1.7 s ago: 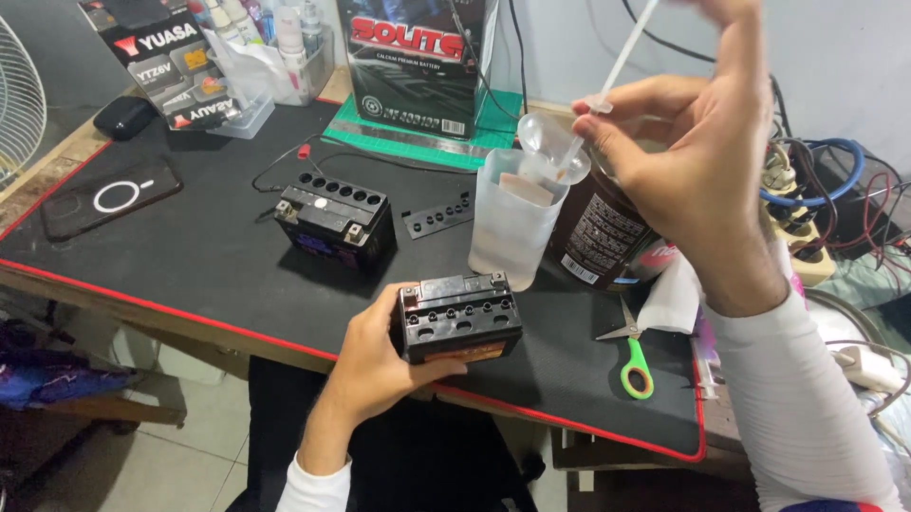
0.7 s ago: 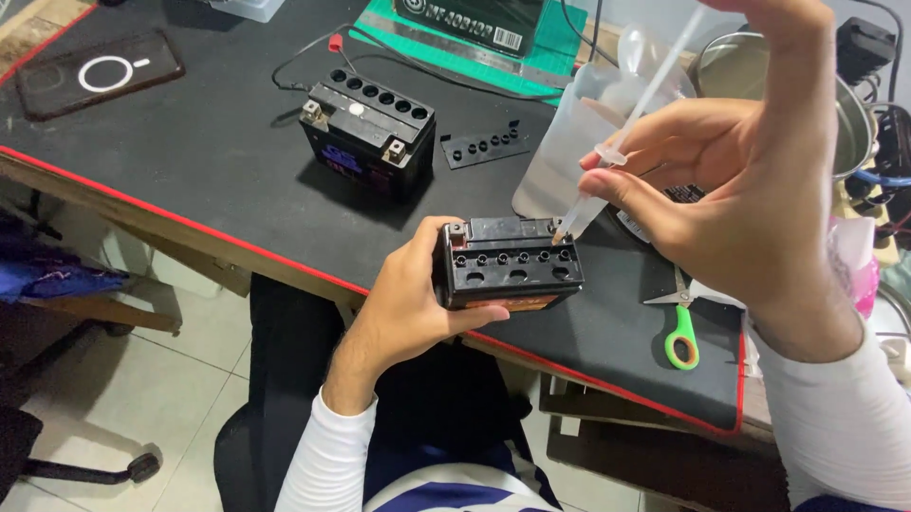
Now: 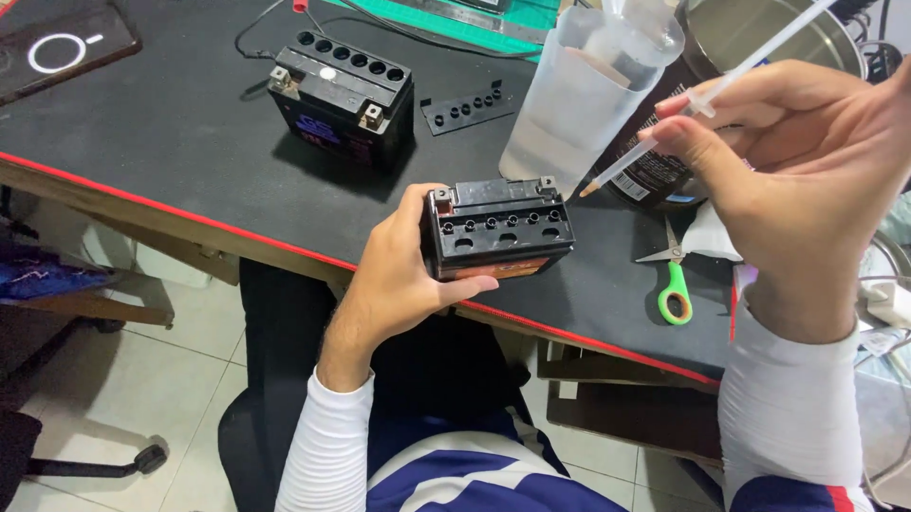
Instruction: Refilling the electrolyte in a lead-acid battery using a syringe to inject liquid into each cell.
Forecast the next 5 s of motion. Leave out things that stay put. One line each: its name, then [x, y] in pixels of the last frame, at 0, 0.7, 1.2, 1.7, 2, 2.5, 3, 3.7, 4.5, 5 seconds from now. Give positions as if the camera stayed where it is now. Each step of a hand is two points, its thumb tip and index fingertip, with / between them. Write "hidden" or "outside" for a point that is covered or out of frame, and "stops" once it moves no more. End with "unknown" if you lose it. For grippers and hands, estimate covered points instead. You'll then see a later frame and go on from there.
clear plastic syringe: [697, 105] [645, 131] [645, 156] [647, 157] [648, 156] [651, 154] [652, 153] [643, 160] [629, 172] [684, 141]
right hand: [656, 116]/[848, 18] [636, 119]/outside [611, 151]/[807, 52] [612, 154]/[804, 52] [614, 151]/[800, 55] [617, 144]/[768, 66] [620, 151]/[751, 89] [624, 151]/[720, 142] [623, 152]/[674, 158] [706, 110]/[775, 116]

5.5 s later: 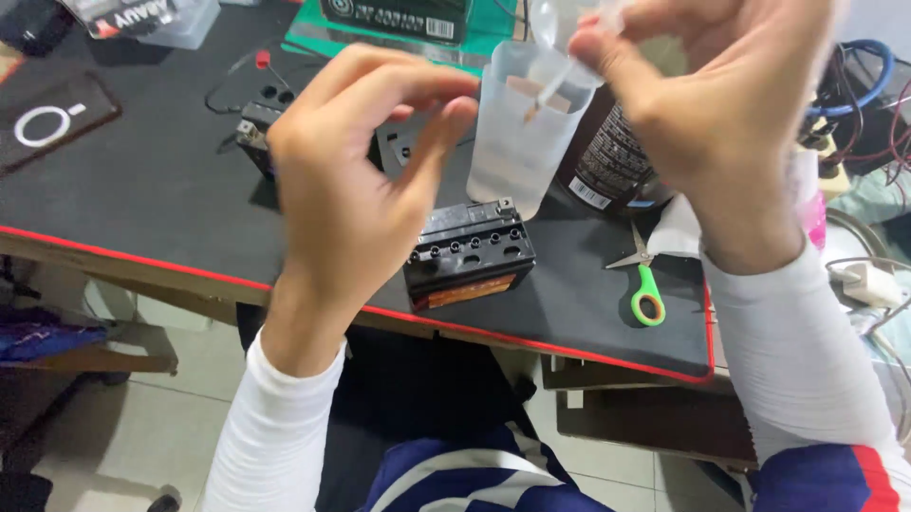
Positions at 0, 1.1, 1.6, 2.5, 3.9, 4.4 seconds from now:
left hand: [467, 94]/[471, 92] [580, 68]/[567, 63] [555, 95]/[546, 96] [562, 112]/[548, 104] [584, 56]/[563, 73] [582, 45]/[567, 64]
right hand: [563, 33]/outside [550, 92]/[564, 36] [542, 108]/[534, 76] [531, 115]/[525, 100] [529, 122]/[554, 126] [529, 126]/[538, 112]

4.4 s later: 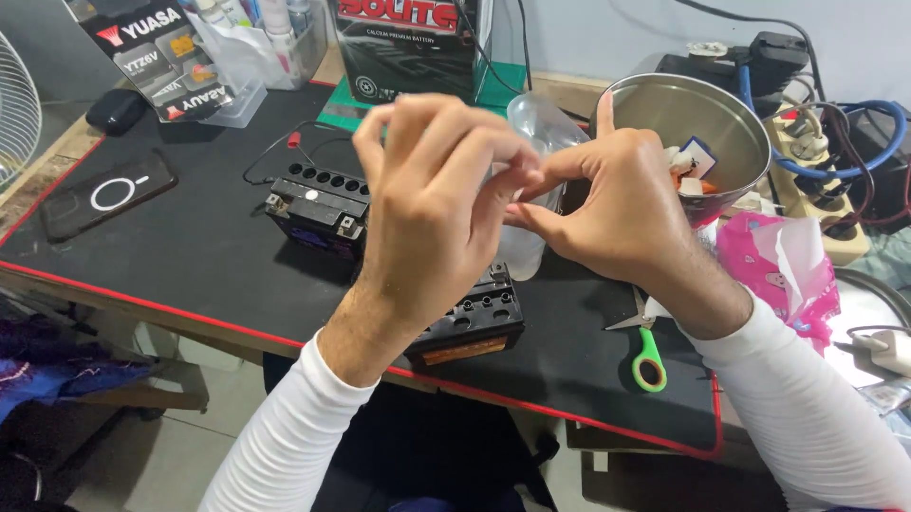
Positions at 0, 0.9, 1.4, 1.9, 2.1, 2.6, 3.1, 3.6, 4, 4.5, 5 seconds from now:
clear plastic syringe: hidden hidden [526, 178] [547, 158] [544, 159] [530, 172] [531, 174] [531, 172] [524, 179] stops
left hand: [531, 152]/[519, 168] [564, 151]/[545, 171] [522, 144]/[531, 159] [536, 165]/[530, 165] [528, 168]/[527, 170] [520, 161]/[538, 165] [521, 144]/[527, 154] [523, 144]/[527, 162] [514, 145]/[525, 157] [501, 148]/[523, 160] [512, 139]/[522, 155]
right hand: [507, 207]/[514, 195] [531, 198]/[567, 217] [517, 200]/[524, 197] [555, 177]/[533, 186] [542, 180]/[524, 195] [524, 208]/[522, 190] [514, 198]/[523, 182] [512, 210]/[520, 174] [524, 225]/[521, 180] [544, 215]/[520, 188] [552, 206]/[518, 178]

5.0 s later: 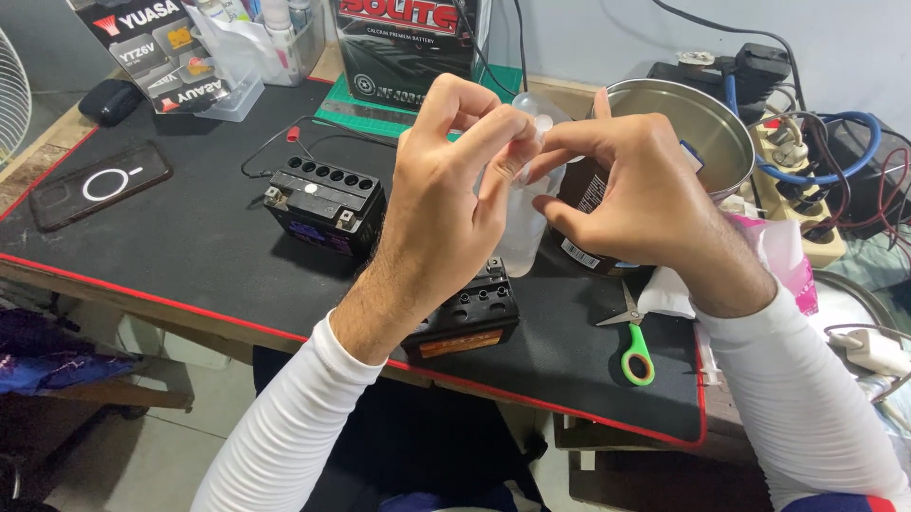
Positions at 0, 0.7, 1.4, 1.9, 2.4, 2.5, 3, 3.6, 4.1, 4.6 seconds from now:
clear plastic syringe: [524, 171] [536, 154] [608, 83] [546, 163] [474, 219] [472, 219] [473, 224] [476, 221] [482, 217] [485, 214]
left hand: [515, 134]/[525, 149] [520, 144]/[530, 145] [362, 265]/[361, 189] [445, 373]/[399, 264] [448, 375]/[405, 268] stops
right hand: [550, 201]/[518, 173] [544, 196]/[525, 178] [607, 82]/[647, 55] [541, 180]/[642, 51] [467, 236]/[504, 119] [466, 235]/[501, 122] [472, 235]/[492, 135] [471, 234]/[494, 146] [470, 228]/[499, 149] [471, 229]/[502, 161]

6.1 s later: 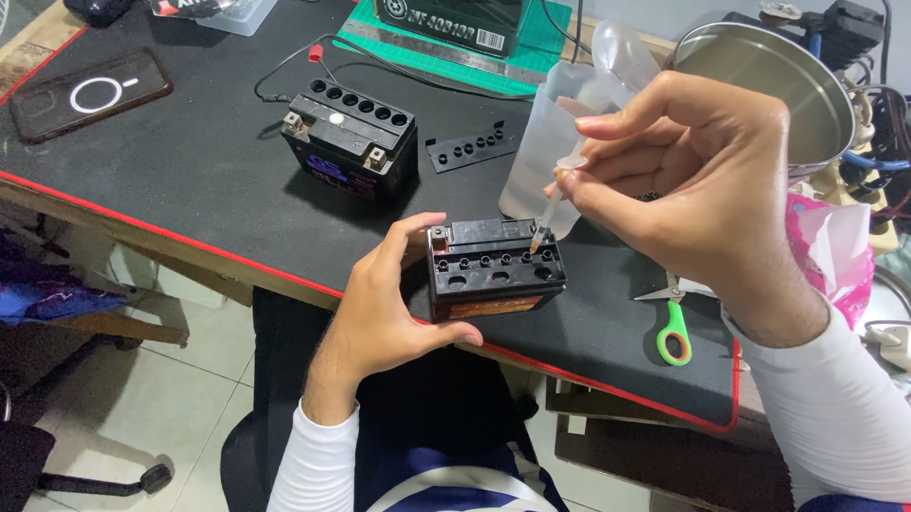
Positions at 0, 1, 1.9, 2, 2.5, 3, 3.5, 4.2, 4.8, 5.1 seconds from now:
clear plastic syringe: [568, 168] [559, 181] [731, 69] [765, 46] [641, 92] [612, 126] [614, 112] stops
left hand: [487, 343]/[448, 220] [488, 336]/[450, 233] [470, 319]/[436, 233] [439, 283]/[418, 211] [625, 91]/[617, 42] [640, 94]/[620, 92] [627, 55]/[623, 65] [643, 38]/[636, 41] [652, 46]/[636, 50] [640, 22]/[646, 29]
right hand: [548, 181]/[590, 153] [547, 181]/[573, 164] [778, 37]/[787, 22] [855, 4]/outside [638, 71]/[675, 20] [615, 120]/[639, 70] [606, 131]/[661, 72] [611, 124]/[679, 74] [607, 128]/[674, 79] [608, 130]/[680, 85]

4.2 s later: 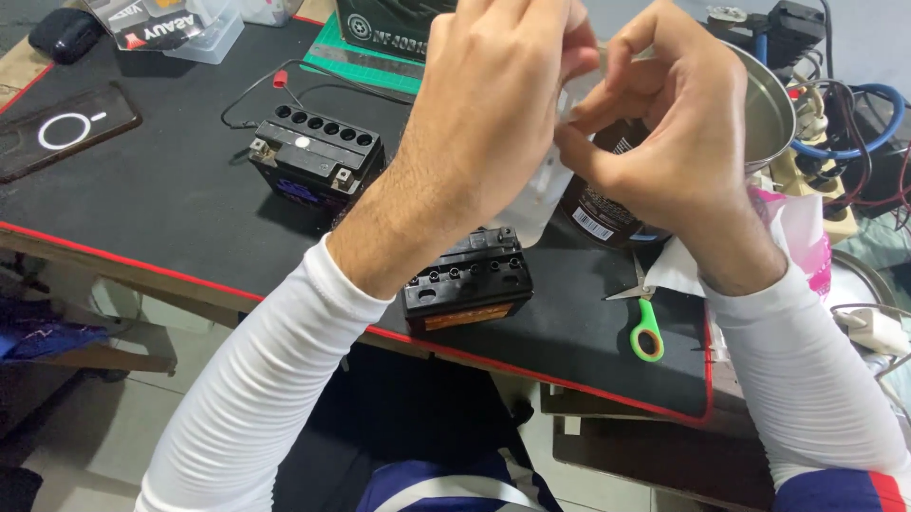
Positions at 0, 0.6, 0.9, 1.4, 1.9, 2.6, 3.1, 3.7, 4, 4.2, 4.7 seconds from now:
left hand: [576, 55]/[568, 59] [585, 62]/[570, 67] [569, 41]/[574, 48] [572, 57]/[558, 69] [588, 51]/[571, 53] [590, 30]/[570, 52] [585, 41]/[570, 65] [560, 44]/[559, 58] [558, 46]/[564, 63] [553, 41]/[564, 59] [565, 21]/[573, 44]
right hand: [557, 136]/[610, 87] [553, 140]/[607, 92] [553, 143]/[612, 98] [533, 149]/[603, 87] [536, 147]/[611, 95] [542, 141]/[605, 96] [547, 139]/[606, 99] [567, 131]/[591, 70] [578, 128]/[587, 64] [557, 138]/[578, 67] [547, 140]/[592, 69]

